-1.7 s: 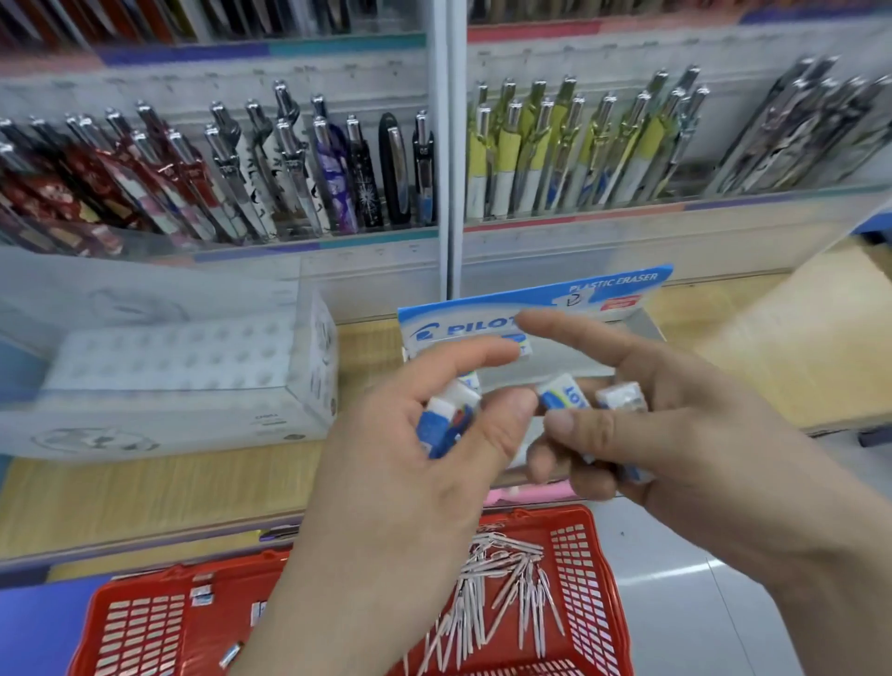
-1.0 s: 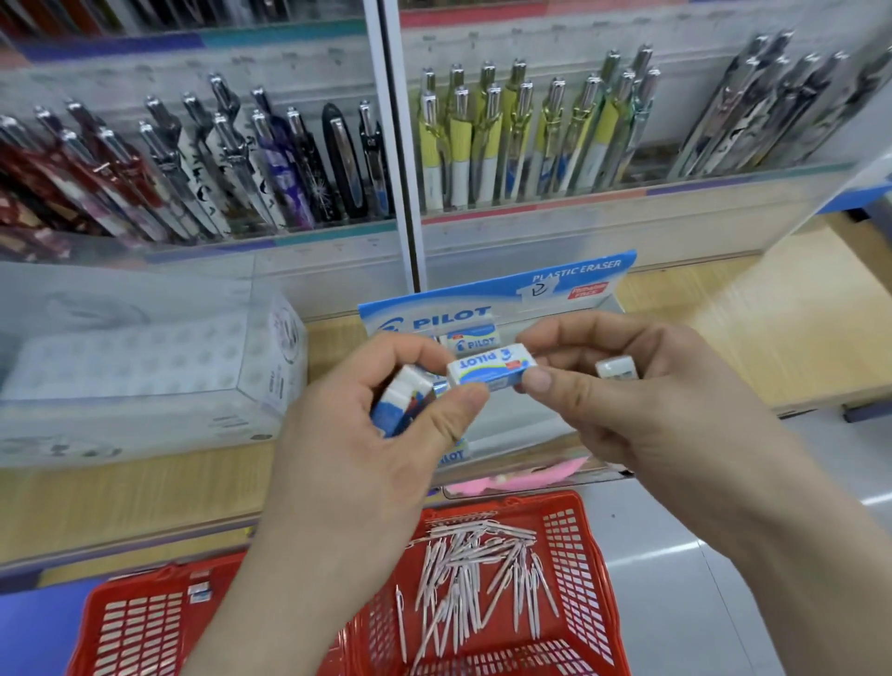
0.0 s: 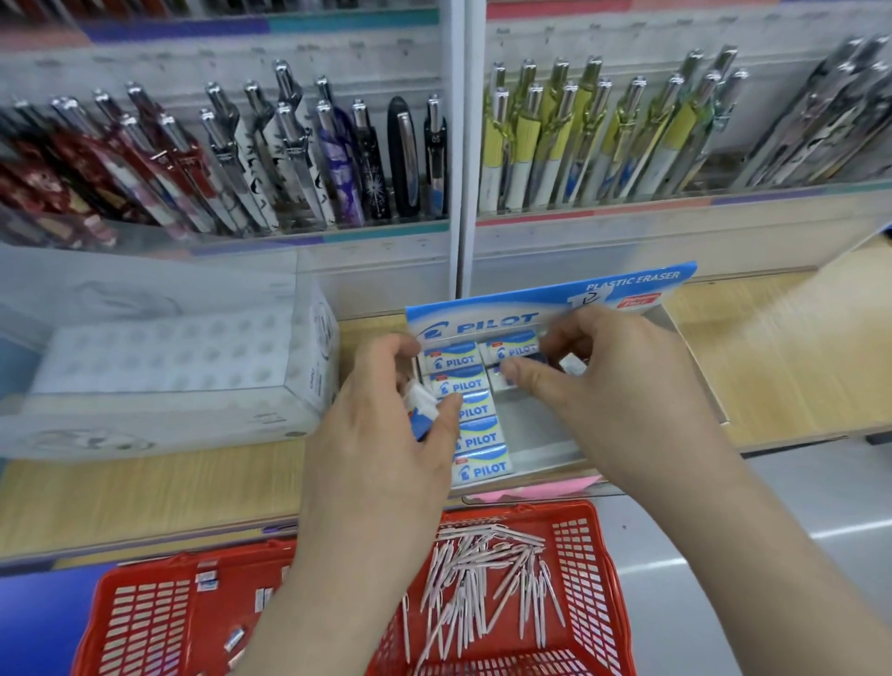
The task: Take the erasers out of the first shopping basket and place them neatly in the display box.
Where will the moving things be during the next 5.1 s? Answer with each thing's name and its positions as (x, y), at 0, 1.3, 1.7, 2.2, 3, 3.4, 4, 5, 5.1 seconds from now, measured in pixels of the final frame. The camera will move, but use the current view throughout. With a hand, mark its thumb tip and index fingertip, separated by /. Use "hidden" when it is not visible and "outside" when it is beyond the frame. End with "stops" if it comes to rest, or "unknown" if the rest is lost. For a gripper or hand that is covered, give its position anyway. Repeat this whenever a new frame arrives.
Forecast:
blue and white Pilot eraser: (418, 396) (527, 416) (577, 397) (571, 461) (526, 393) stops
blue and white Pilot eraser: (573, 365) hidden hidden (644, 451) (625, 393) (619, 375) (594, 464) (538, 422) (535, 422)
blue and white Pilot eraser: (422, 420) (479, 443) (479, 457) (479, 476) (391, 425) (386, 432) (479, 445) (402, 432) (404, 431)
left hand: (466, 392)/(433, 346) (610, 461)/(580, 379) (603, 454)/(563, 436) (590, 490)/(598, 403) (438, 395)/(424, 347) (443, 398)/(458, 385) (585, 425)/(567, 425) (446, 428)/(449, 389) (447, 431)/(451, 392)
right hand: (499, 359)/(543, 356) (539, 425)/(546, 422) (555, 429)/(530, 383) (568, 497)/(535, 394) (534, 389)/(538, 377) (548, 386)/(547, 338) (530, 483)/(597, 222) (542, 429)/(539, 401) (541, 435)/(549, 400)

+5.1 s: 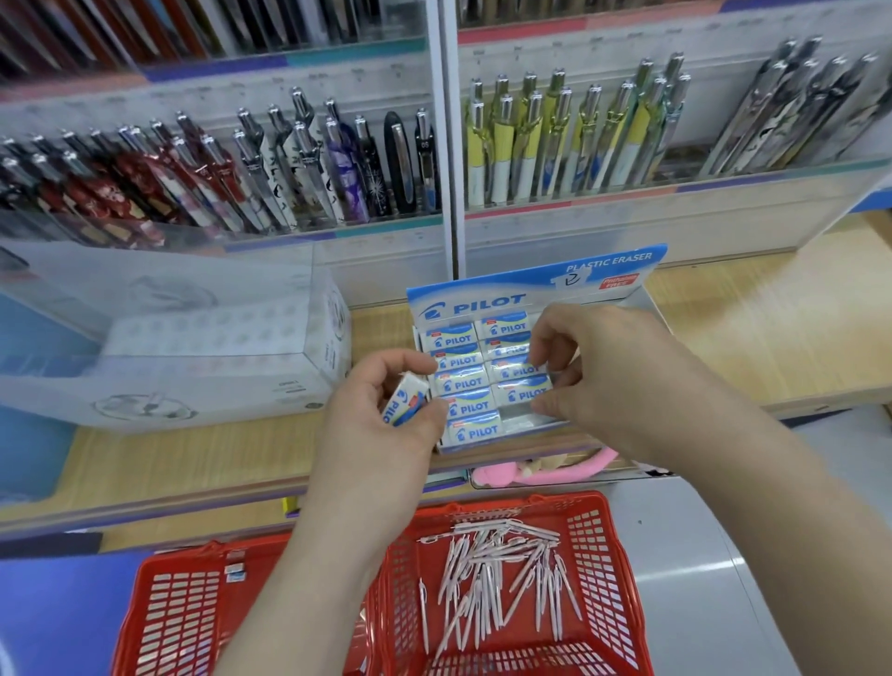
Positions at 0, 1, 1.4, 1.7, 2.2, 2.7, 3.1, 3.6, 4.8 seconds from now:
blue and white Pilot eraser: (406, 400) (495, 402) (547, 420) (552, 405) (529, 415) stops
blue and white Pilot eraser: hidden hidden hidden hidden hidden hidden hidden outside (318, 581)
left hand: (444, 400)/(445, 364) (506, 407)/(498, 364) (564, 448)/(541, 395) (442, 406)/(459, 396) (448, 407)/(441, 368) (445, 409)/(441, 369) (325, 497)/(338, 484) outside (278, 609)/(267, 599)
right hand: (529, 404)/(534, 370) (524, 429)/(502, 383) (566, 440)/(548, 393) (554, 415)/(544, 392) (536, 383)/(528, 354) (542, 385)/(519, 378) (475, 426)/(448, 426) outside (310, 593)/(309, 586)

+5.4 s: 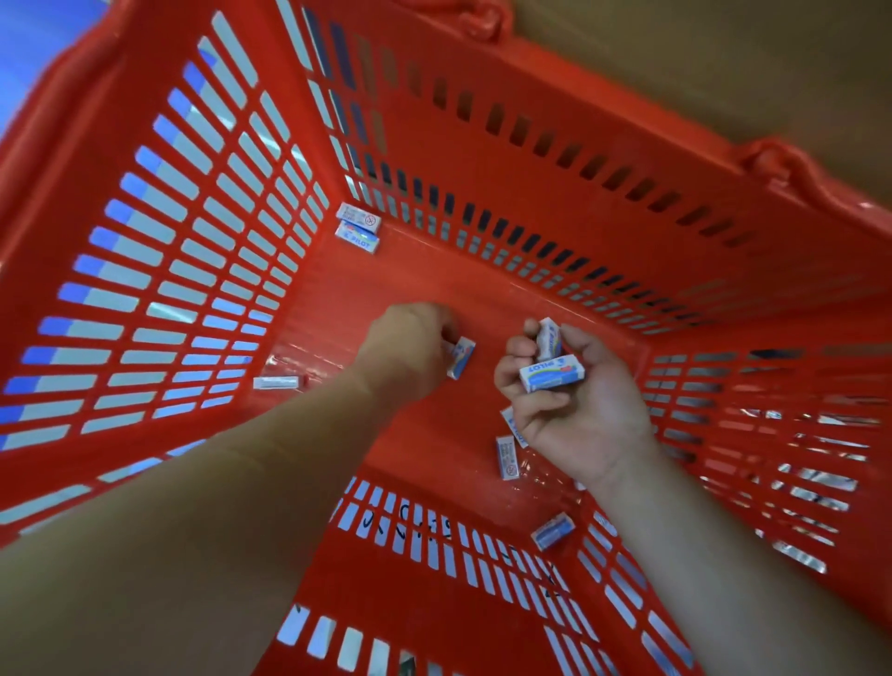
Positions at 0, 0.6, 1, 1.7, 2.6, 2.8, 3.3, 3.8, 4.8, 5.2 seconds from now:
blue and white Pilot eraser: (461, 357) (505, 387) hidden hidden hidden hidden hidden hidden hidden hidden
blue and white Pilot eraser: (549, 339) (558, 396) hidden hidden hidden hidden hidden hidden hidden hidden
blue and white Pilot eraser: (552, 372) (568, 441) hidden hidden hidden hidden hidden hidden hidden hidden
blue and white Pilot eraser: (449, 350) (452, 399) hidden hidden hidden hidden hidden hidden hidden hidden
left hand: (445, 348)/(454, 338) (497, 353)/(495, 342) unknown
right hand: (544, 329)/(524, 330) (527, 344)/(505, 359) unknown

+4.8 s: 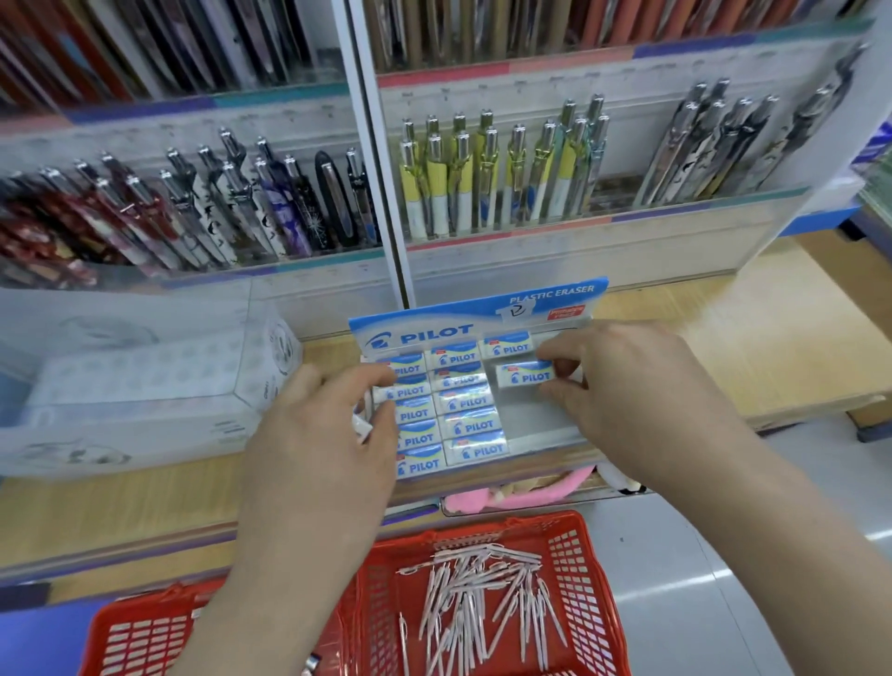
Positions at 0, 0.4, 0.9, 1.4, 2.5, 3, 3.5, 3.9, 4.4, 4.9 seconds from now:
blue and white Pilot eraser: hidden hidden (582, 386) (518, 401) (551, 382) (526, 390) stops
blue and white Pilot eraser: (361, 425) (353, 416) (382, 431) (449, 421) (411, 405) (366, 420) (373, 405) (469, 419) (547, 426) (523, 422)
blue and white Pilot eraser: hidden hidden hidden (437, 433) hidden hidden (368, 422) (450, 455) (428, 459) (436, 464)
left hand: (391, 401)/(401, 370) (382, 406)/(381, 363) (452, 401)/(451, 373) (547, 386)/(542, 386) (481, 371)/(482, 394) (400, 411)/(416, 400) (401, 414)/(423, 395) (507, 421)/(530, 338) (518, 426)/(535, 388) (528, 431)/(525, 421)
right hand: (532, 368)/(526, 352) (514, 362)/(530, 362) (551, 300)/(521, 305) (549, 364)/(495, 339) (550, 406)/(556, 373) (542, 402)/(530, 376) (534, 395)/(529, 366) (484, 419)/(473, 416) (575, 386)/(516, 390) (557, 425)/(526, 397)

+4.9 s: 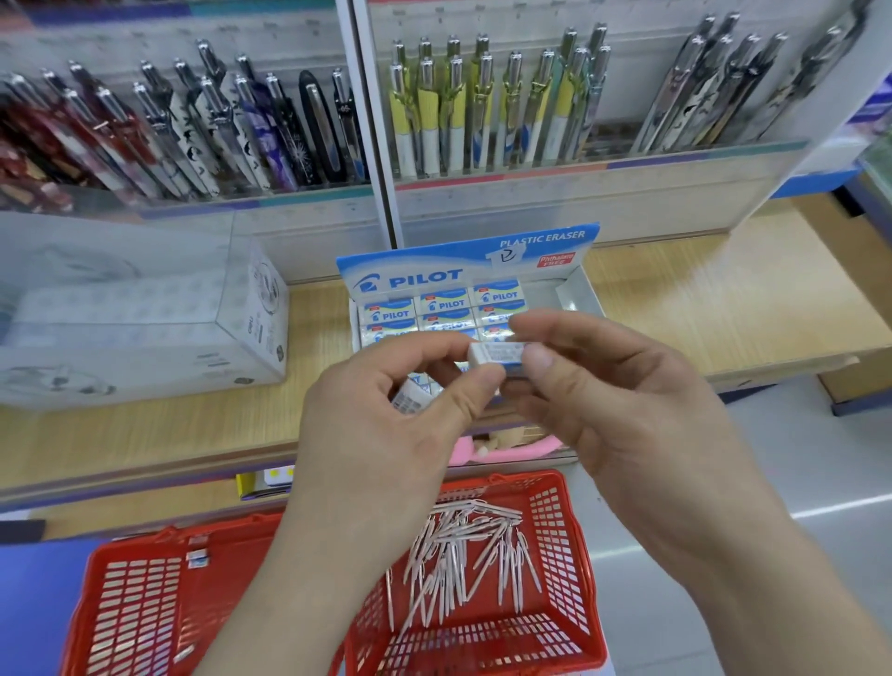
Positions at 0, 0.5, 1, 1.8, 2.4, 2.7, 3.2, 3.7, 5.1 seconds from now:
blue and white Pilot eraser: (502, 357) (519, 351) (524, 352) (509, 357) stops
blue and white Pilot eraser: (415, 394) hidden hidden (350, 359) (492, 381) (503, 383) (534, 368) (519, 383) hidden
left hand: (507, 366)/(504, 355) (511, 346)/(506, 338) (388, 338)/(381, 317) (390, 414)/(404, 286) (470, 390)/(475, 357) (486, 381)/(478, 361) (376, 363)/(391, 362) (374, 367)/(383, 364) outside
right hand: (534, 358)/(506, 334) (531, 330)/(513, 331) (522, 358)/(521, 331) (505, 331)/(510, 347) (541, 363)/(501, 382) (504, 413)/(507, 373) (546, 364)/(525, 338) (537, 348)/(519, 322) (215, 647)/(204, 650)

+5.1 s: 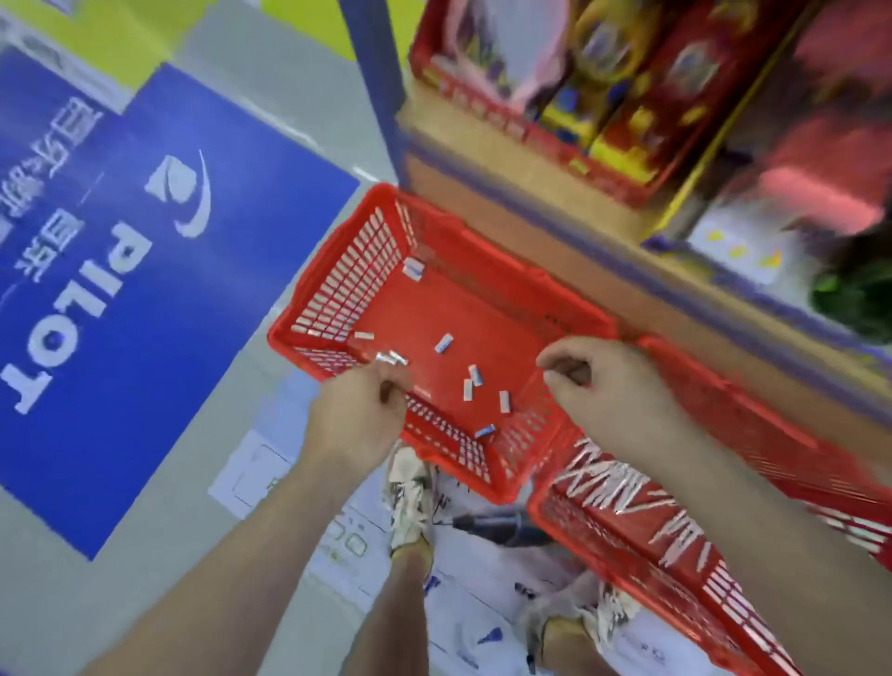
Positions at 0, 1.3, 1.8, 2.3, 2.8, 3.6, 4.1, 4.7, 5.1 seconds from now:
blue and white Pilot eraser: (443, 343) hidden (432, 389) (516, 310) hidden hidden hidden hidden hidden
blue and white Pilot eraser: (475, 375) hidden hidden (598, 279) hidden hidden hidden hidden hidden
blue and white Pilot eraser: (505, 401) hidden (463, 388) (680, 339) hidden hidden hidden hidden hidden
left hand: (392, 391)/(412, 393) (445, 352)/(443, 350) (442, 354)/(456, 353) (643, 327)/(605, 281) unknown
right hand: (545, 375)/(530, 368) (470, 419)/(474, 414) (448, 372)/(432, 359) (644, 239)/(574, 256) unknown

